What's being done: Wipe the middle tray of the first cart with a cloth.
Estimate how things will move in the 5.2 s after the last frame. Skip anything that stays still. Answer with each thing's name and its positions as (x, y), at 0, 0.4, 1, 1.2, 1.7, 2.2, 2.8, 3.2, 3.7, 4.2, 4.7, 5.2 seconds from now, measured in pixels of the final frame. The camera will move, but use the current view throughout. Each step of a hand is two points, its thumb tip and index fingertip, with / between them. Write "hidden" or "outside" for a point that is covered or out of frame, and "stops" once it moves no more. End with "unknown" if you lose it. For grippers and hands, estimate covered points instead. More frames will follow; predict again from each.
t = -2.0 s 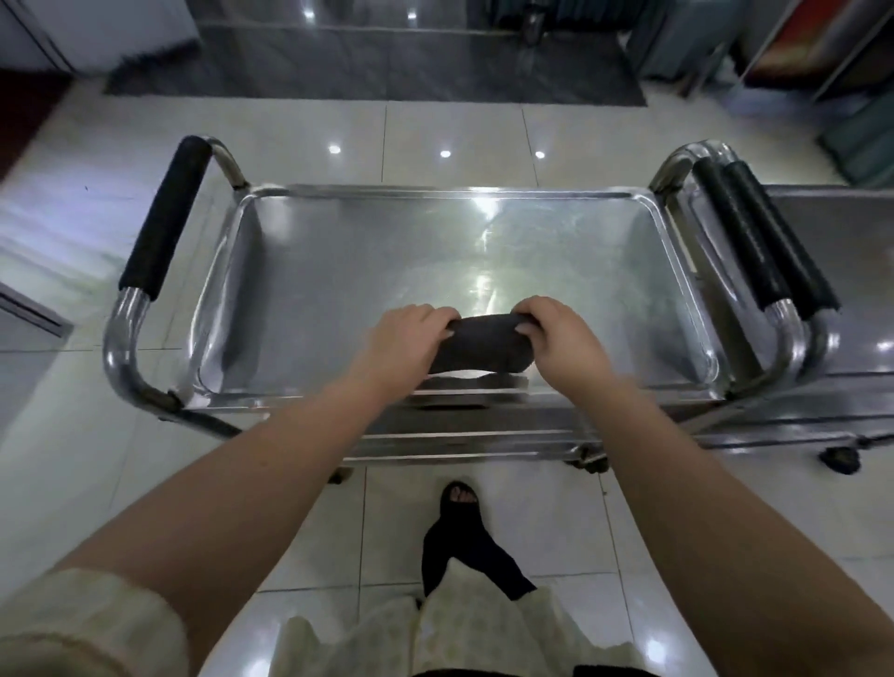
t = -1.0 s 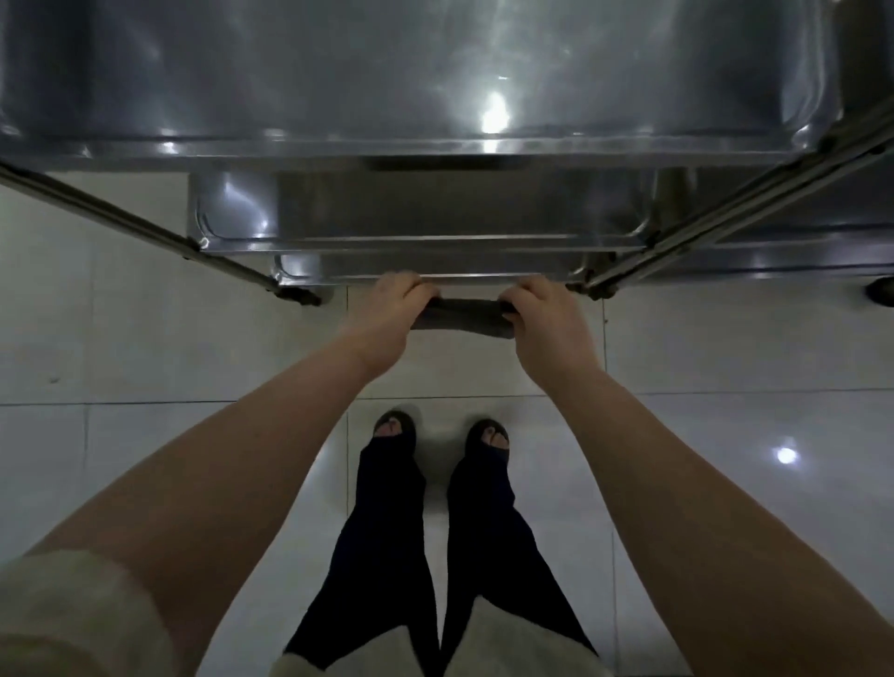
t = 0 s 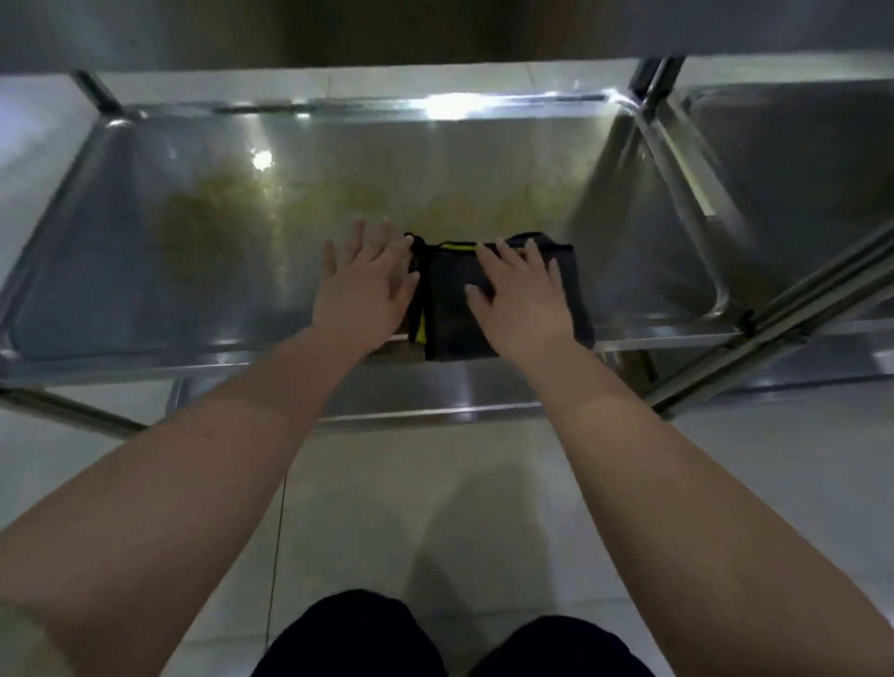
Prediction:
dark gray cloth with yellow trim: (496, 297) (656, 275) (591, 267) (638, 264) (441, 299) (443, 212) (447, 211) (603, 201) (445, 212) (582, 185) (583, 187) (435, 268)
left hand: (409, 271)/(405, 231) (417, 257)/(414, 218) (382, 231)/(387, 199) (371, 231)/(369, 198) (364, 229)/(368, 197) (365, 229)/(355, 190) (363, 230)/(353, 191) (369, 228)/(362, 190) (355, 225)/(352, 190) (361, 226)/(364, 191) (360, 226)/(362, 191) (353, 225)/(360, 193)
right hand: (472, 282)/(480, 244) (601, 272)/(625, 234) (540, 260)/(566, 219) (585, 249)/(617, 220) (387, 300)/(407, 252) (396, 211)/(411, 177) (399, 213)/(418, 178) (554, 197)/(584, 169) (394, 214)/(408, 177) (528, 176)/(559, 151) (537, 183)/(561, 154) (377, 277)/(390, 233)

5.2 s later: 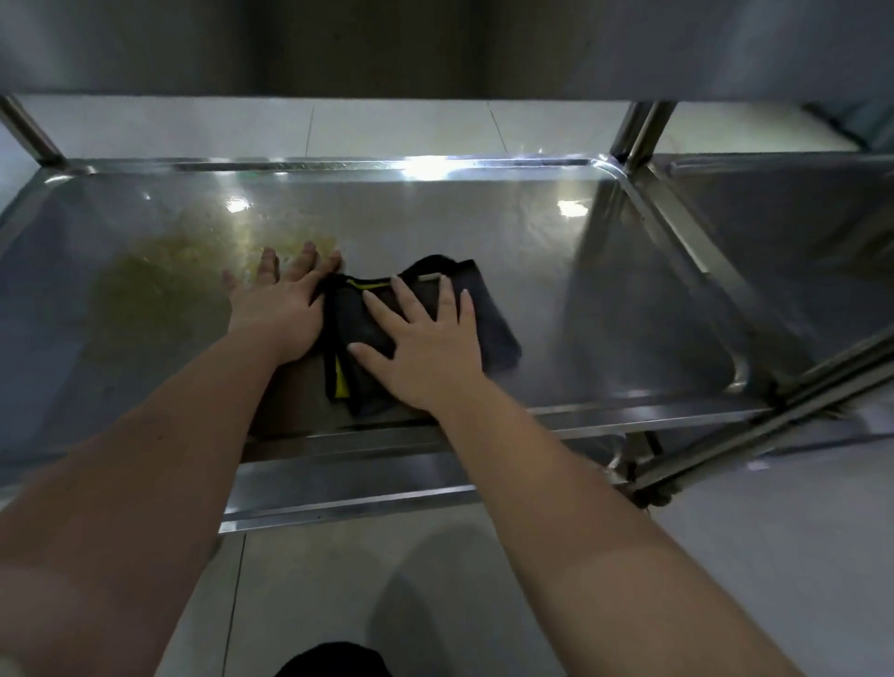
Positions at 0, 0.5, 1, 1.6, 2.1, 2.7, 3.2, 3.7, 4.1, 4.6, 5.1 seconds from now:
dark gray cloth with yellow trim: (419, 335) (648, 330) (558, 348) (367, 362) (354, 343) (301, 372) (284, 276) (280, 374) (296, 273) (236, 383) (221, 323)
left hand: (325, 286)/(334, 251) (341, 290)/(332, 253) (342, 289)/(335, 251) (302, 282)/(317, 231) (410, 325)/(381, 279) (384, 375)/(332, 305) (351, 274)/(319, 226) (350, 385)/(319, 306) (362, 276)/(331, 228) (306, 406)/(291, 323) (283, 323)/(265, 265)
right hand: (352, 348)/(368, 296) (588, 320)/(616, 285) (508, 360)/(524, 299) (297, 371)/(333, 317) (456, 326)/(457, 290) (409, 302)/(422, 270) (393, 286)/(400, 251) (395, 282)/(401, 246) (397, 284)/(403, 249) (394, 283)/(404, 249) (338, 283)/(350, 247)

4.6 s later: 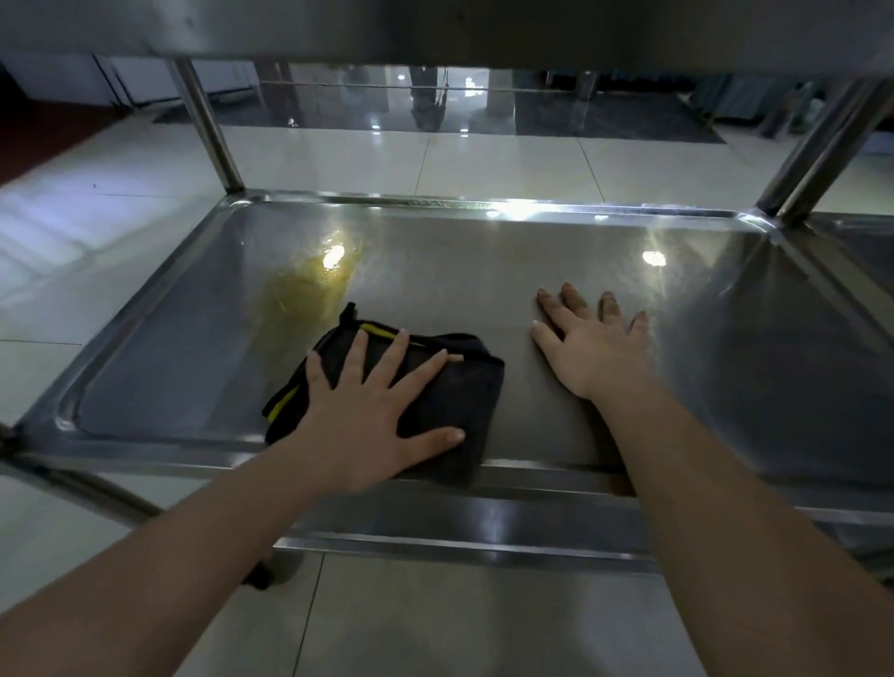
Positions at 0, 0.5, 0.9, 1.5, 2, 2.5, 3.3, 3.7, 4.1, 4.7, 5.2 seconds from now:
dark gray cloth with yellow trim: (391, 398) (370, 339) (382, 305) (380, 302) (329, 367) (394, 275) (276, 385) (248, 375) (284, 275) (216, 377) (272, 273)
left hand: (459, 433)/(443, 346) (432, 346)/(414, 289) (441, 311)/(416, 263) (441, 308)/(414, 256) (389, 391)/(384, 322) (457, 286)/(435, 245) (330, 405)/(330, 333) (295, 386)/(293, 320) (339, 277)/(319, 242) (286, 372)/(286, 319) (333, 273)/(322, 241)
right hand: (537, 319)/(545, 287) (478, 313)/(491, 280) (476, 317)/(481, 283) (471, 322)/(482, 284) (468, 320)/(480, 282) (463, 325)/(476, 284) (449, 317)/(467, 278) (371, 316)/(373, 284) (362, 321)/(372, 283) (365, 319)/(372, 281) (366, 314)/(373, 279)

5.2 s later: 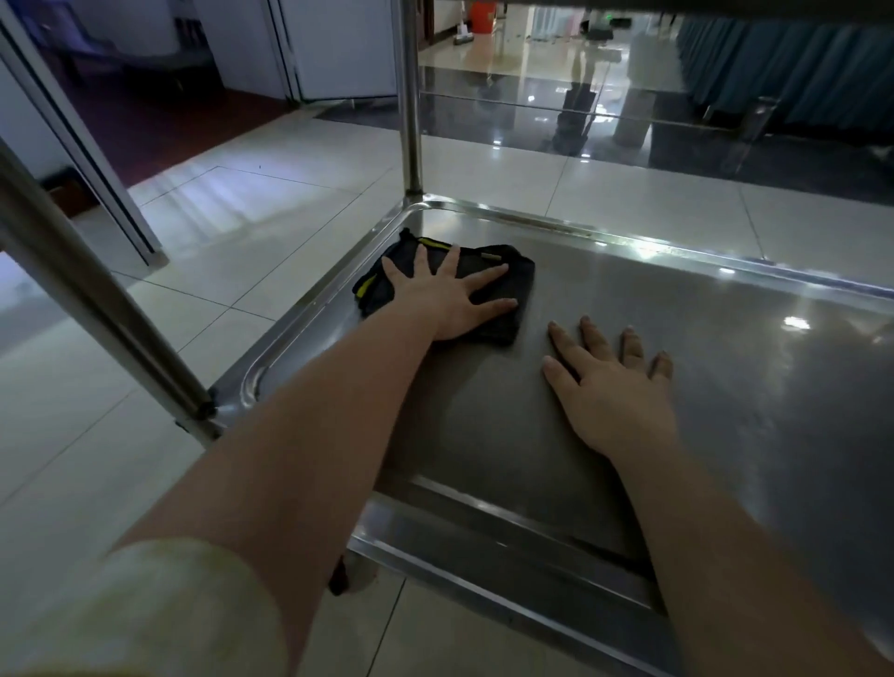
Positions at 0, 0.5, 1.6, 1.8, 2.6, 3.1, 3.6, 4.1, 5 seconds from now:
dark gray cloth with yellow trim: (447, 289) (336, 416) (372, 427) (565, 475) (697, 505) (751, 514) outside outside (845, 568)
left hand: (515, 302)/(502, 263) (404, 454)/(407, 376) (468, 465)/(450, 374) (699, 554)/(645, 437) (855, 603)/(780, 473) (610, 430)/(604, 371) (630, 450)/(627, 390) (623, 446)/(619, 387) outside/(814, 559)
right hand: (547, 356)/(555, 317) (547, 361)/(557, 322) (694, 471)/(697, 409) (693, 464)/(698, 405) (858, 426)/(854, 372) (676, 495)/(687, 423) (789, 525)/(797, 449) outside outside

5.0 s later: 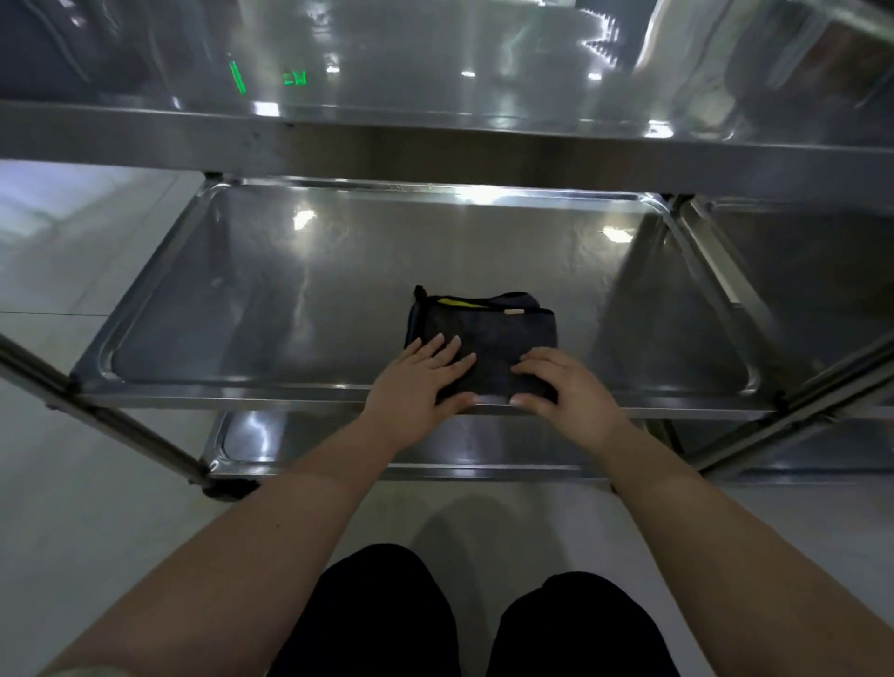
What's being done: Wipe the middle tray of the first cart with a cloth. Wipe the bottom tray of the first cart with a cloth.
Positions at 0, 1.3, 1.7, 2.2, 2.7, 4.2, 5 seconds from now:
dark gray cloth with yellow trim: (482, 345) (614, 446) (568, 516) (578, 424) (568, 432) (529, 367) (586, 375)
left hand: (476, 393)/(474, 347) (559, 414)/(570, 400) (548, 500)/(537, 485) (552, 431)/(557, 420) (494, 407)/(489, 381) (468, 389)/(470, 366) (470, 393)/(465, 367)
right hand: (511, 404)/(514, 375) (674, 435)/(663, 416) (616, 525)/(601, 507) (611, 438)/(603, 427) (537, 426)/(550, 397) (502, 371)/(509, 345) (556, 374)/(570, 353)

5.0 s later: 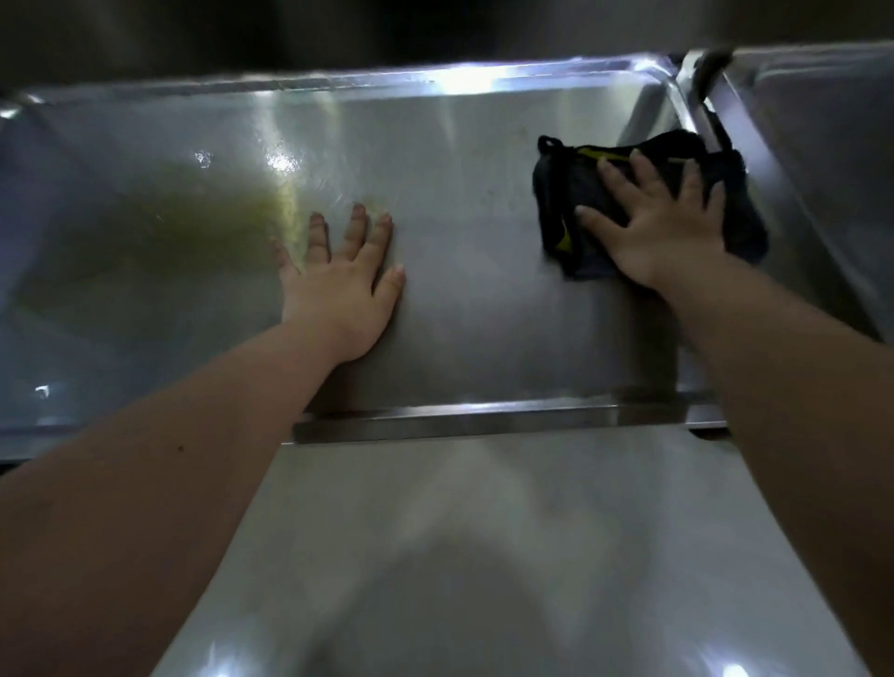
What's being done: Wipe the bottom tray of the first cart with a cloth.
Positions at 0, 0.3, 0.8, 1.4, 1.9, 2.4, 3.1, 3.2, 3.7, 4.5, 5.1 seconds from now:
dark gray cloth with yellow trim: (648, 207) (502, 264) (645, 334) (693, 336) (471, 360) (453, 298) (485, 204) (564, 195) (414, 263) (450, 343) (554, 341)
left hand: (395, 264)/(383, 211) (389, 264)/(382, 211) (396, 270)/(387, 218) (370, 279)/(372, 230) (312, 300)/(310, 248) (321, 298)/(320, 246) (327, 298)/(326, 245) (329, 297)/(325, 244) (318, 299)/(315, 242) (321, 302)/(318, 250) (313, 301)/(311, 252)
right hand: (581, 210)/(611, 167) (428, 280)/(444, 217) (567, 330)/(598, 265) (618, 339)/(644, 270) (389, 377)/(417, 299) (375, 311)/(398, 246) (425, 222)/(440, 169) (500, 206)/(521, 158) (340, 289)/(350, 230) (372, 367)/(390, 292) (476, 348)/(509, 280)

